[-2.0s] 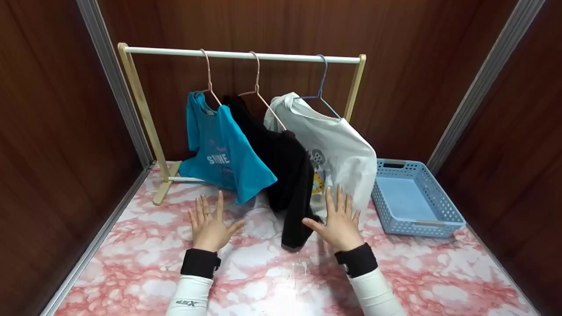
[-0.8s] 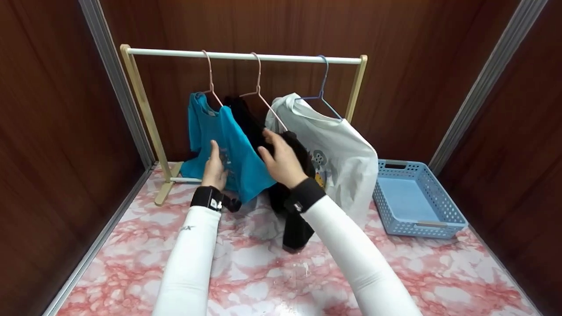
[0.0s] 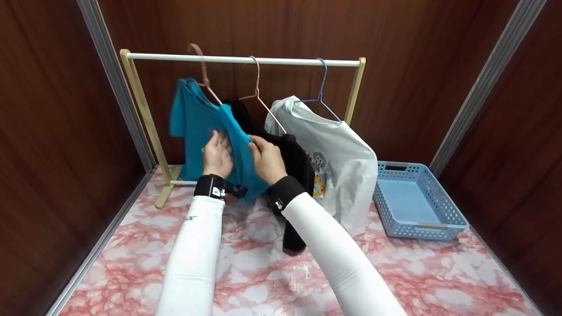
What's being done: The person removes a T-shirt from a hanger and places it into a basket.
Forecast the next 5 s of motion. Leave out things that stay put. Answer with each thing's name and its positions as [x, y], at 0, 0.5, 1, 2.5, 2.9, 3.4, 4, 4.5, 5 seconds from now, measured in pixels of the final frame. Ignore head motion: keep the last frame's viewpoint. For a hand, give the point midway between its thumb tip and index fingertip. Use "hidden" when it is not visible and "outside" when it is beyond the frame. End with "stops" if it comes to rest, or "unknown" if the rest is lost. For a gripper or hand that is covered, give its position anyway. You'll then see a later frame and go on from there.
turquoise T-shirt: [216, 142] [228, 127] [272, 162] [273, 241] [269, 241] [271, 241] [267, 237] [262, 238] [262, 238]
pink hanger: [206, 85] [246, 60] [291, 87] [301, 214] [304, 222] [315, 215] [316, 196] [342, 181] [372, 189]
left hand: [224, 129] [244, 124] [244, 149] [246, 215] [246, 213] [234, 205] [235, 209] [241, 216] [249, 207]
right hand: [252, 136] [302, 130] [358, 154] [304, 207] [299, 220] [313, 214] [332, 201] [360, 186] [386, 199]

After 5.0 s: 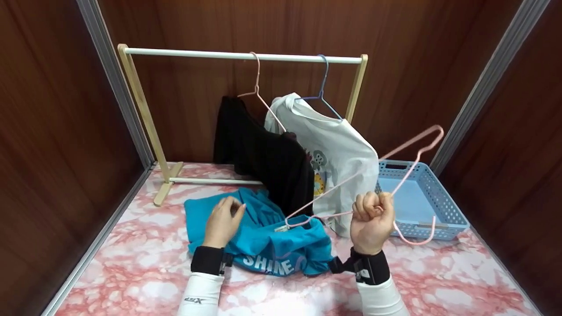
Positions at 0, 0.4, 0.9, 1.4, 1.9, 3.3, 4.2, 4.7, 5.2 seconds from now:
turquoise T-shirt: [262, 237] [251, 232] [251, 232] [251, 232] [254, 236] [239, 236] [265, 229] [336, 206] [439, 179]
pink hanger: [373, 189] [362, 195] [355, 202] [311, 169] [234, 126] [177, 141] [171, 147] [166, 144] [154, 126]
left hand: [248, 205] [291, 212] [289, 230] [252, 215] [205, 198] [187, 191] [187, 191] [184, 188] [174, 162]
right hand: [387, 199] [358, 207] [339, 210] [319, 199] [289, 236] [240, 239] [277, 209] [352, 189] [470, 164]

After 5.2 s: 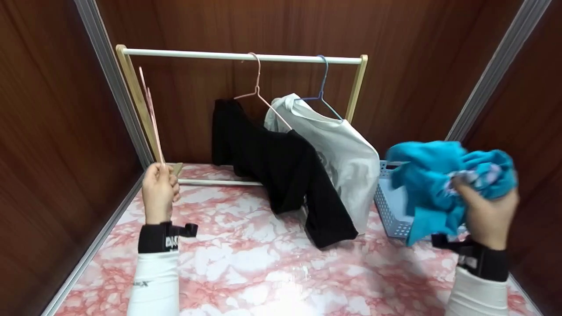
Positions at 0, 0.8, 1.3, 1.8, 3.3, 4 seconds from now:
turquoise T-shirt: [443, 180] [413, 174] [404, 194] [411, 194] [408, 193] [418, 202]
pink hanger: [154, 127] [151, 98] [149, 103] [146, 104] [159, 114] [159, 116]
left hand: [174, 164] [168, 126] [163, 123] [162, 126] [165, 142] [193, 168]
right hand: [471, 165] [436, 159] [416, 183] [408, 201] [410, 190] [404, 155]

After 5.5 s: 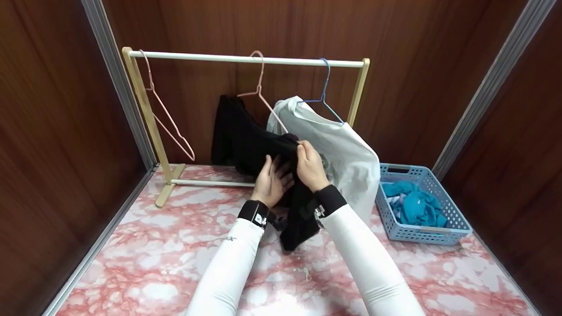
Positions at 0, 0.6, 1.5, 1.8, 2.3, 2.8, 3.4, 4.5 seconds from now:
black printed T-shirt: [267, 154] [281, 146] [282, 211] [282, 217] [281, 221] [280, 223] [281, 222] [281, 227]
pink hanger: [260, 95] [288, 79] [279, 193] [285, 199] [300, 222] [303, 221] [310, 214] [348, 181]
left hand: [278, 154] [305, 151] [228, 205] [232, 211] [252, 226] [251, 215] [236, 203] [236, 213]
right hand: [301, 143] [346, 145] [358, 208] [346, 211] [304, 215] [307, 218] [315, 211] [371, 186]

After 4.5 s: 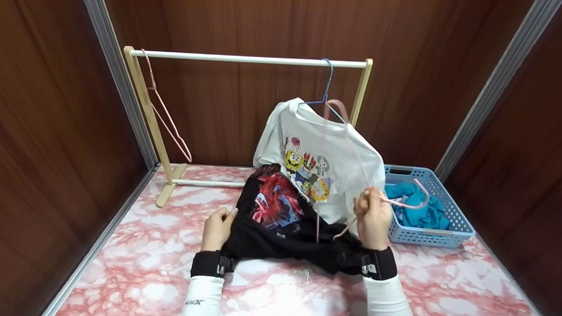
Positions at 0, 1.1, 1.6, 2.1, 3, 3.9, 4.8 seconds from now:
black printed T-shirt: [281, 228] [274, 228] [274, 228] [279, 230] hidden [296, 244] [320, 207]
pink hanger: [350, 183] [352, 191] [319, 177] [244, 148] [238, 146] [238, 149] [222, 150]
left hand: [237, 213] [307, 233] [273, 218] [235, 198] [230, 197] [231, 197] [235, 194]
right hand: [373, 188] [347, 210] [320, 201] [305, 232] unknown

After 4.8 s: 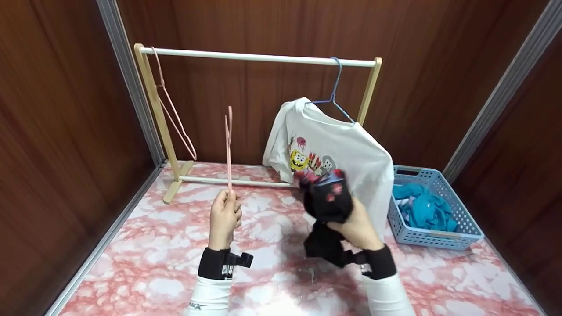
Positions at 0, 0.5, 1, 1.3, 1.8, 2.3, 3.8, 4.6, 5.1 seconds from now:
black printed T-shirt: [327, 206] [406, 191] [490, 170] [451, 165] [429, 187] [429, 187] [431, 185] [435, 188] [435, 188]
pink hanger: [229, 147] [226, 135] [214, 109] [196, 100] [184, 101] [177, 106] [181, 116] [186, 116] [186, 116]
left hand: [241, 191] [237, 176] [228, 141] [214, 121] [203, 114] [198, 120] [226, 170] [279, 199] unknown
right hand: [336, 206] [411, 197] [483, 165] [468, 153] [424, 184] [419, 191] [424, 185] [371, 143] unknown

